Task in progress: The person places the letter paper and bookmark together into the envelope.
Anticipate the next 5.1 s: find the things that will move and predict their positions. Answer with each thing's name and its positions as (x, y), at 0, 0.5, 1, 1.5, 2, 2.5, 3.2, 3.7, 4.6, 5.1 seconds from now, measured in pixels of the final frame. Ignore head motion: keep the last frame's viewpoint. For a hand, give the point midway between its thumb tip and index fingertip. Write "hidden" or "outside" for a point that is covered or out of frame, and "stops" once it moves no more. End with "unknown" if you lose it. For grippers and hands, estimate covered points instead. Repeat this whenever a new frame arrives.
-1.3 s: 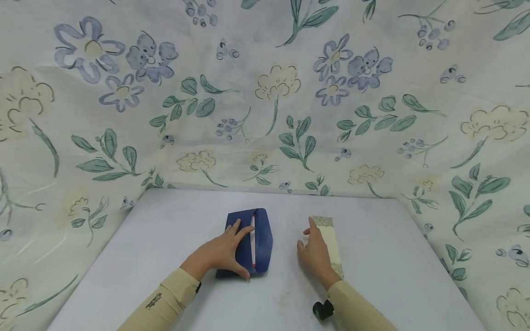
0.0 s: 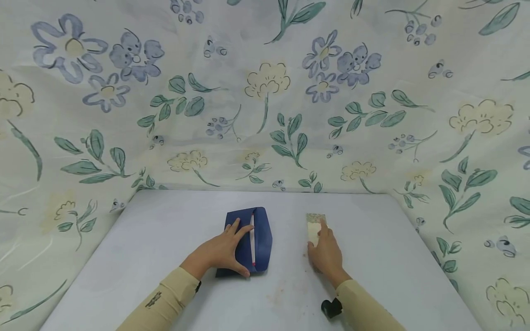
right hand: (303, 230) (308, 231) (312, 233) (311, 234) (312, 235) (311, 234) (307, 235) (308, 238) (310, 230) (307, 229)

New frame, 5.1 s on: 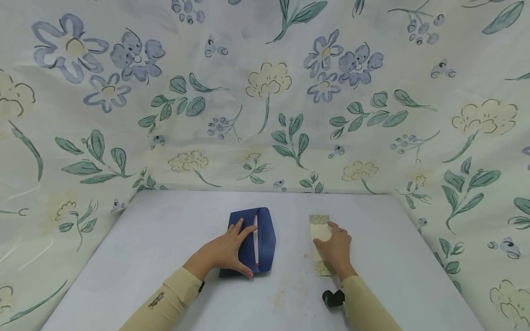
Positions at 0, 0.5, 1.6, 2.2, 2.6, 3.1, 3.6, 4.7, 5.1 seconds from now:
cream bookmark with patterned ends: (321, 242) (321, 241) (322, 241) (321, 240) (321, 238) (318, 236) (314, 235) (305, 237) (301, 237)
right hand: (308, 230) (308, 230) (312, 228) (311, 226) (311, 224) (308, 223) (304, 222) (294, 224) (291, 223)

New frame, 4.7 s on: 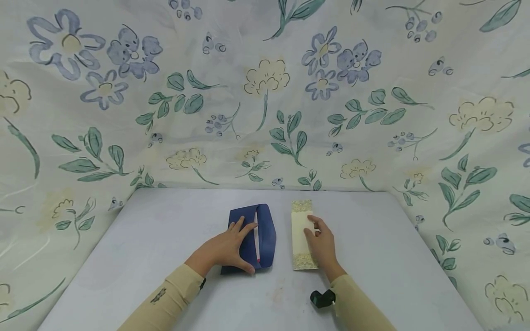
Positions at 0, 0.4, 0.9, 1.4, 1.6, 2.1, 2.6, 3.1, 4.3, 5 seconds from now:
cream bookmark with patterned ends: (303, 234) (299, 234) (296, 233) (291, 230) (289, 230) (284, 232) (279, 235) (276, 235) (274, 235) (270, 236)
right hand: (292, 221) (289, 221) (286, 220) (281, 217) (279, 217) (273, 218) (268, 221) (266, 223) (263, 223) (261, 221)

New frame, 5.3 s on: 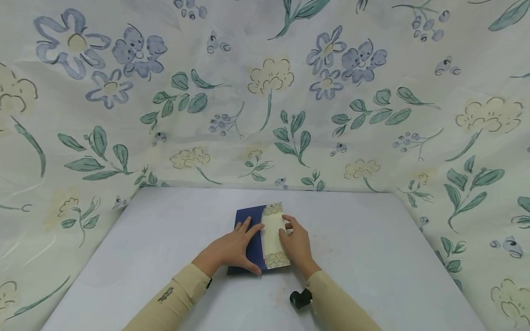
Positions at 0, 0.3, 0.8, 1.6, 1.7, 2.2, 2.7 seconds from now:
cream bookmark with patterned ends: (273, 236) (271, 237) (268, 236) (265, 236) (265, 236) (263, 239) hidden
right hand: (267, 221) (264, 222) (263, 222) (258, 225) stops

